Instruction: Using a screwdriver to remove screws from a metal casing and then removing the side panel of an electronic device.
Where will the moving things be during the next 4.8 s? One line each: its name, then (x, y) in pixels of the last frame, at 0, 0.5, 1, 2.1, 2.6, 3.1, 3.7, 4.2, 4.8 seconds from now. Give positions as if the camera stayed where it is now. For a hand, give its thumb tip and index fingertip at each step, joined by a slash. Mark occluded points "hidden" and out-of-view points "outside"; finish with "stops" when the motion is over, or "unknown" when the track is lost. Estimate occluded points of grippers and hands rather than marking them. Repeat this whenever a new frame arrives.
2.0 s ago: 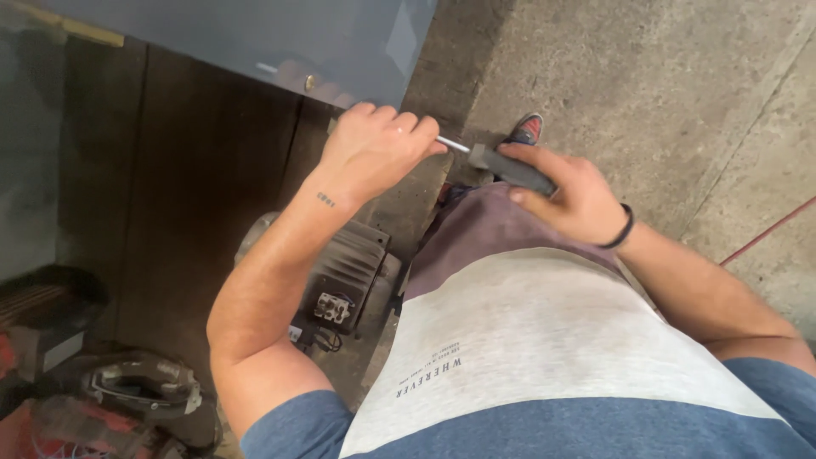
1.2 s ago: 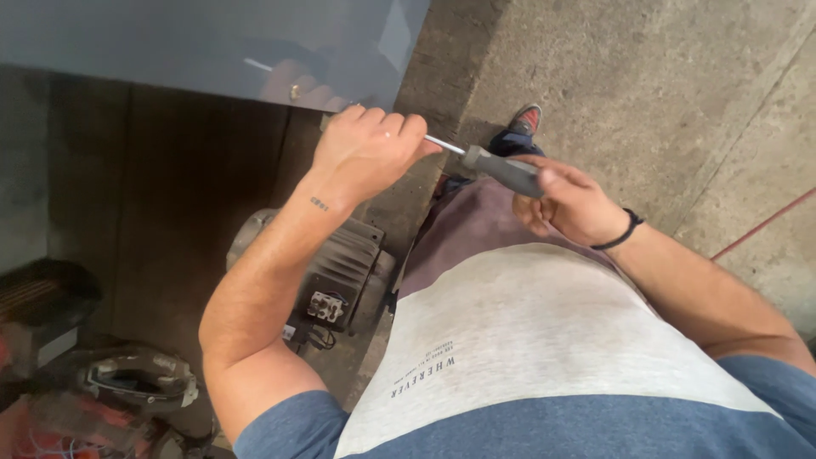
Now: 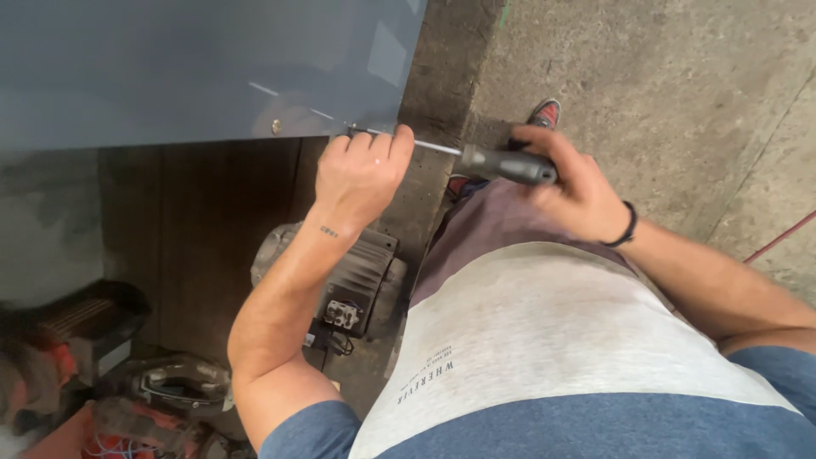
screwdriver with grey and black handle: (464, 156) (465, 158) (565, 91) outside outside outside outside stops
left hand: (394, 143)/(397, 135) (332, 150)/(356, 102) (367, 136)/(362, 127) outside outside outside outside outside outside
right hand: (536, 192)/(518, 124) (512, 184)/(511, 153) (616, 116)/(623, 72) outside outside outside outside outside outside

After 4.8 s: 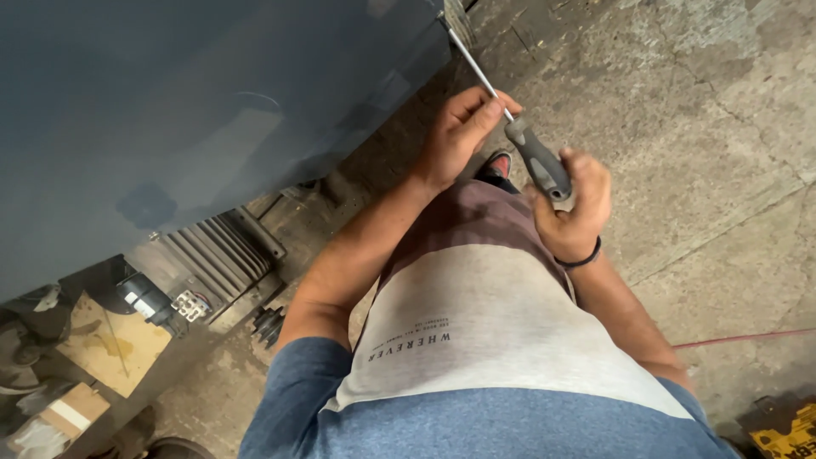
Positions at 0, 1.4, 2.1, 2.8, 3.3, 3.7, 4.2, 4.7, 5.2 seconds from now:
screwdriver with grey and black handle: (511, 121) (513, 124) (468, 172) (418, 185) (430, 186) (419, 183) (454, 168) (588, 184) (571, 178)
small metal screw: (441, 15) (439, 12) (435, 85) hidden hidden hidden hidden hidden hidden
small metal screw: hidden outside outside (418, 11) (420, 14) hidden hidden hidden hidden
left hand: (501, 104)/(517, 116) (485, 69)/(515, 71) (452, 98)/(467, 132) (375, 135)/(399, 160) (390, 131)/(412, 159) (376, 132)/(405, 160) (433, 118)/(450, 132) (556, 26)/(567, 26) (536, 41)/(552, 35)
right hand: (533, 185)/(578, 159) (536, 181)/(557, 166) (503, 103)/(487, 117) (452, 11)/(446, 18) (439, 17)/(450, 7) (433, 152)/(426, 134) (412, 176)/(419, 154) (566, 178)/(569, 160) (556, 185)/(551, 159)

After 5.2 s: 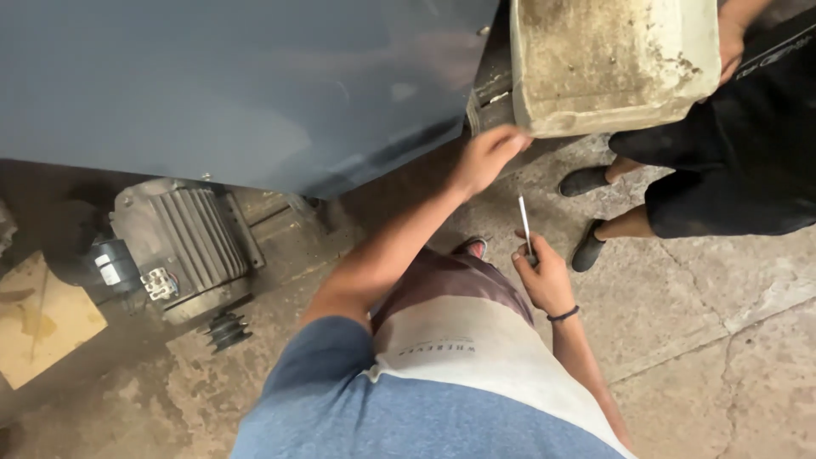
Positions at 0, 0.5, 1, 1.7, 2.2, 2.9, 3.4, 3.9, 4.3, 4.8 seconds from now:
screwdriver with grey and black handle: (530, 252) (519, 186) (535, 172) (538, 179) (543, 173) (546, 163) stops
small metal screw: (483, 31) (483, 31) (483, 31) (475, 53) (465, 23) (474, 8) (474, 21) (471, 18) (472, 25) (474, 27)
left hand: (520, 140)/(532, 140) (481, 103)/(505, 85) (482, 81)/(512, 46) (478, 83)/(508, 43) (485, 72)/(512, 24) (503, 84)/(522, 93) (515, 112)/(533, 123) (526, 117)/(548, 133) (526, 118)/(562, 108) (520, 111)/(557, 98)
right hand: (518, 255)/(518, 234) (506, 233)/(530, 197) (538, 220)/(559, 190) (542, 222)/(565, 195) (586, 213)/(561, 183) (559, 192)/(561, 184) (557, 232)/(570, 224) (529, 257)/(629, 225) (527, 251)/(635, 227) (584, 270)/(607, 201)

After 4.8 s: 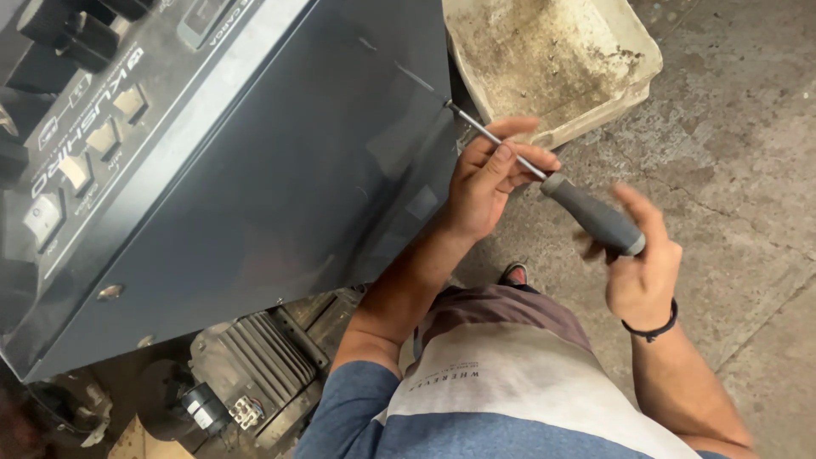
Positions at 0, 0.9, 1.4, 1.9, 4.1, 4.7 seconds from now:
screwdriver with grey and black handle: (548, 180) (548, 182) (555, 195) (614, 226) (398, 370) (378, 371)
small metal screw: (449, 105) (452, 104) (470, 118) hidden hidden hidden
left hand: (510, 147)/(535, 125) (496, 138)/(524, 117) (458, 111)/(492, 85) (534, 132)/(552, 135) (262, 366)/(270, 358) (297, 360)/(302, 351)
right hand: (624, 254)/(617, 189) (581, 252)/(650, 209) (593, 258)/(617, 223) (657, 283)/(667, 256) (412, 445)/(420, 412) (415, 407)/(387, 402)

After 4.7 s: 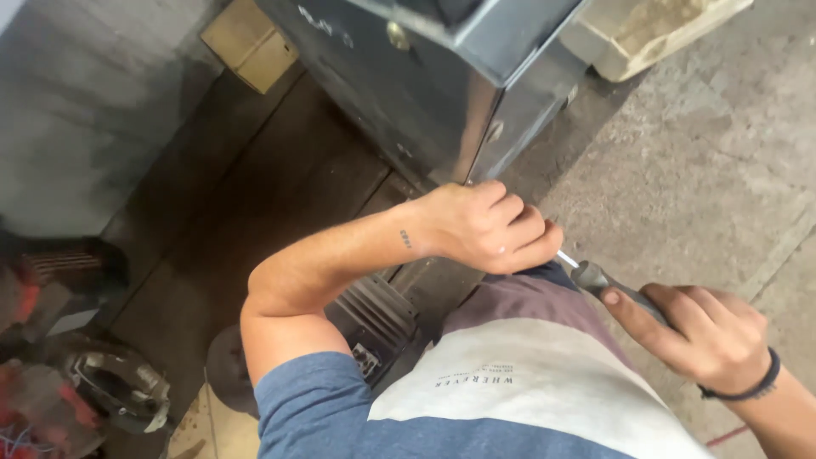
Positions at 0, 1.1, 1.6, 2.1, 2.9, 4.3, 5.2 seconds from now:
screwdriver with grey and black handle: (580, 269) (573, 290) (576, 291) (578, 293) (586, 289) outside outside
left hand: (551, 236)/(547, 229) (573, 271)/(590, 241) (567, 278)/(590, 249) (561, 265)/(578, 243) (541, 228)/(554, 211) outside outside
right hand: (635, 300)/(611, 294) (599, 334)/(611, 355) (627, 350)/(641, 362) (637, 366)/(646, 360) (655, 325)/(654, 320) outside outside

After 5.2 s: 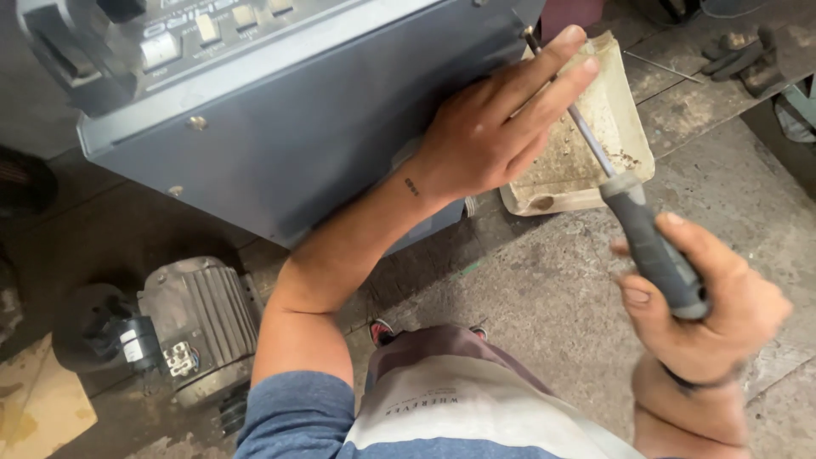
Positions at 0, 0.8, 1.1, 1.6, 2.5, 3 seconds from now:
screwdriver with grey and black handle: (615, 181) (635, 164) (635, 158) (627, 166) (642, 160) (653, 161)
small metal screw: (527, 32) (539, 23) (542, 16) hidden hidden hidden
left hand: (546, 101)/(592, 70) (580, 77)/(610, 83) (572, 70)/(605, 75) (591, 75)/(604, 65) (591, 60)/(602, 55) (569, 72)/(620, 74)
right hand: (631, 284)/(672, 223) (657, 248)/(673, 222) (668, 261)/(702, 199) (666, 261)/(693, 246) (711, 286)/(691, 176) (706, 278)/(722, 203)

